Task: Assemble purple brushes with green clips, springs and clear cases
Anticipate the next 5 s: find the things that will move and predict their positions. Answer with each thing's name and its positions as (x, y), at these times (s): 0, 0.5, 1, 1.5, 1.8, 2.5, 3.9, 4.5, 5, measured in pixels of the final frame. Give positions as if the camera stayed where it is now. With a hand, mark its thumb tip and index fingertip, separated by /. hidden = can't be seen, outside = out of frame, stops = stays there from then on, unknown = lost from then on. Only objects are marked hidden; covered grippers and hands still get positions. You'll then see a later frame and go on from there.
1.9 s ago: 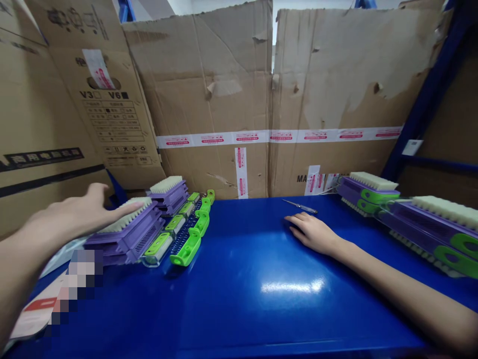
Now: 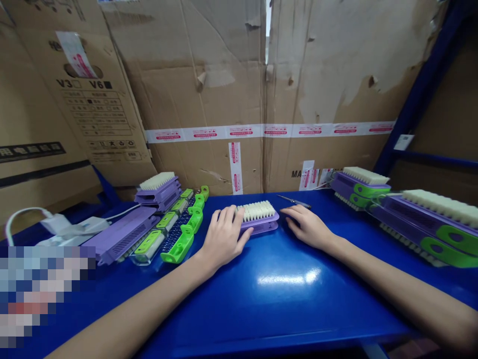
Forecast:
right hand: (288, 219)/(278, 212) (288, 224)/(274, 219) (288, 224)/(272, 217) (288, 223)/(275, 215) (286, 225)/(273, 208) (287, 220)/(276, 206) (289, 213)/(281, 203) stops

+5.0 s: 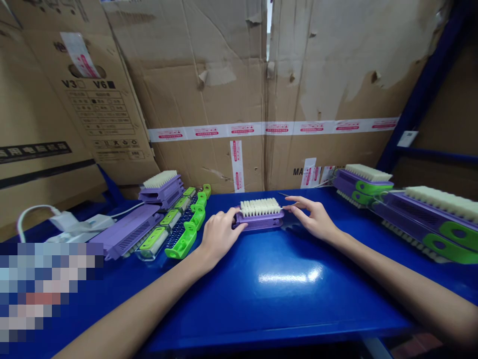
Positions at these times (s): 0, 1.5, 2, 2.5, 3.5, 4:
left hand: (243, 223)/(238, 210) (243, 223)/(239, 207) (244, 223)/(238, 207) (243, 224)/(239, 209) (199, 198)/(183, 200) (196, 238)/(182, 234)

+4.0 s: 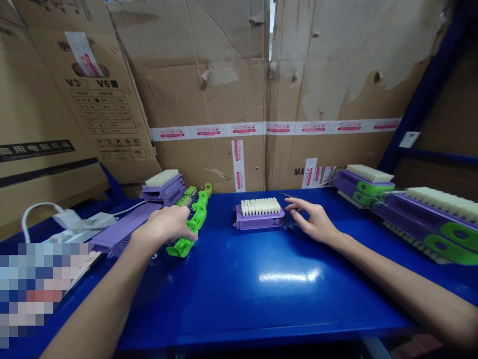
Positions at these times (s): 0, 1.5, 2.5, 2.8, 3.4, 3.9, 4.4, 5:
green plastic clip: (182, 241) (285, 221) (286, 221) (287, 217) (281, 216) (285, 221) stops
left hand: (197, 237)/(184, 232) (255, 224)/(264, 217) (253, 222)/(250, 203) (259, 224)/(248, 194) (252, 229)/(248, 203) (250, 226)/(249, 205) (250, 228)/(250, 206) (248, 223)/(249, 209)
right hand: (292, 211)/(283, 200) (288, 215)/(283, 199) (287, 208)/(289, 195) (278, 227)/(280, 194) (270, 225)/(268, 192) (272, 226)/(268, 195) (274, 230)/(266, 203) (275, 228)/(268, 203)

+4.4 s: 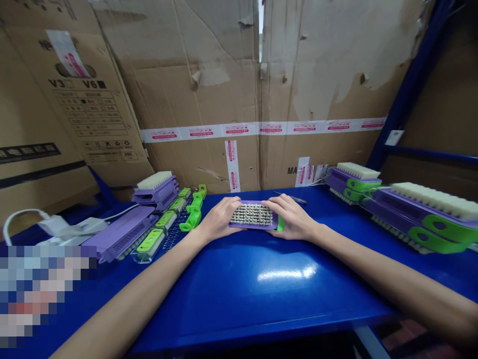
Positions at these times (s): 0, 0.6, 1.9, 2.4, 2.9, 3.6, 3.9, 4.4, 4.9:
green plastic clip: (280, 221) (280, 222) (281, 221) (279, 220) (277, 215) (276, 213) stops
left hand: (244, 228)/(244, 206) (243, 223)/(243, 209) (244, 224)/(244, 208) (246, 227)/(245, 205) (248, 228)/(243, 203) (246, 224)/(245, 201) (257, 228)/(256, 199) (265, 225)/(254, 200) (261, 222)/(253, 201)
right hand: (268, 228)/(259, 202) (269, 226)/(262, 202) (269, 229)/(259, 202) (267, 228)/(259, 201) (266, 227)/(262, 192) (265, 227)/(260, 197) (263, 225)/(260, 196) (263, 225)/(261, 192) (262, 228)/(261, 191)

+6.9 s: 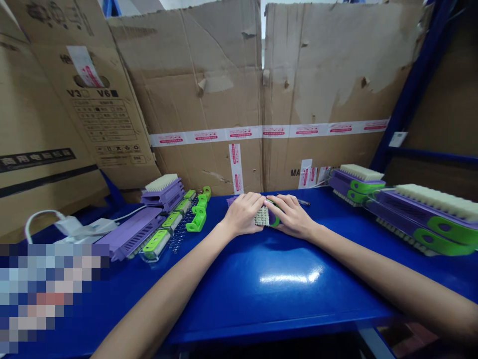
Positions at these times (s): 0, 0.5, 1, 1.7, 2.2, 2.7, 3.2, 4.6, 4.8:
purple brush with white bristles: (251, 211) (251, 212) (252, 210) (251, 211) (252, 211) (253, 210) (253, 210) (256, 207) (260, 209)
left hand: (262, 221)/(267, 203) (262, 221)/(266, 203) (259, 219)/(265, 198) (260, 219)/(265, 201) (260, 219)/(266, 201) (260, 217)/(266, 201) (262, 217)/(263, 199) (260, 216)/(251, 196) (266, 218)/(256, 201)
right hand: (270, 222)/(262, 202) (270, 222)/(262, 201) (269, 219)/(264, 197) (268, 221)/(263, 195) (270, 219)/(262, 196) (268, 216)/(260, 196) (268, 218)/(261, 195) (269, 219)/(269, 192) (269, 216)/(268, 194)

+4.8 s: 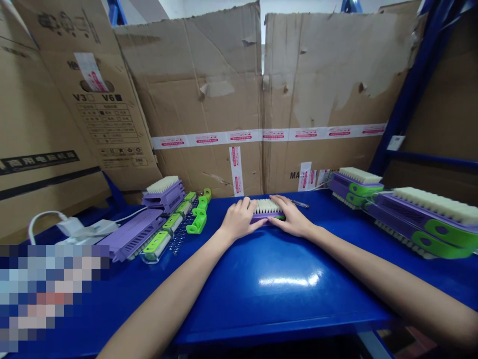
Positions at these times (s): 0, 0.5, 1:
right hand: (269, 219)/(268, 196) (267, 226)/(259, 208) (267, 224)/(260, 209)

